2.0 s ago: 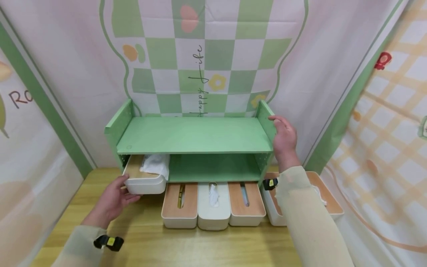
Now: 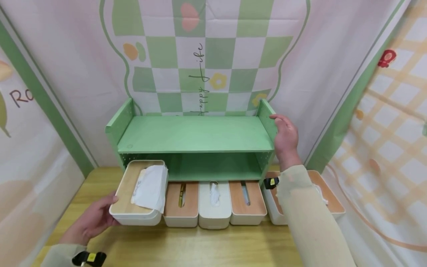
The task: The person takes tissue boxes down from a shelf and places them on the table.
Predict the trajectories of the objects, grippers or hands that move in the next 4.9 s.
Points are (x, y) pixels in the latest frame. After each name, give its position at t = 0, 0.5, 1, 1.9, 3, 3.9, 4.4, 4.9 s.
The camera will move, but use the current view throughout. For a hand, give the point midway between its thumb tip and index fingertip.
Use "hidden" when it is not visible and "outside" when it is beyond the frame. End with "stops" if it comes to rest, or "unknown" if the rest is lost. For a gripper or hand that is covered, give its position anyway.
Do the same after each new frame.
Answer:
white tissue box with light bamboo lid and tissue sticking out: (141, 190) (131, 200) (128, 213) (131, 220) (138, 218) (146, 211) (148, 207) (149, 204)
left hand: (131, 193) (119, 206) (116, 219) (121, 224) (136, 234) (147, 225) (150, 220) (152, 214)

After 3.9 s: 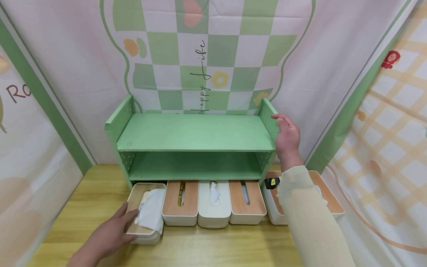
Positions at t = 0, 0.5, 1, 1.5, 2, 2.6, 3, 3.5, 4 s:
white tissue box with light bamboo lid and tissue sticking out: (145, 210) (147, 206) (149, 203) (149, 200) (150, 200) (150, 200) (150, 200) (150, 199) hidden
left hand: (147, 224) (149, 219) (151, 213) (152, 210) stops

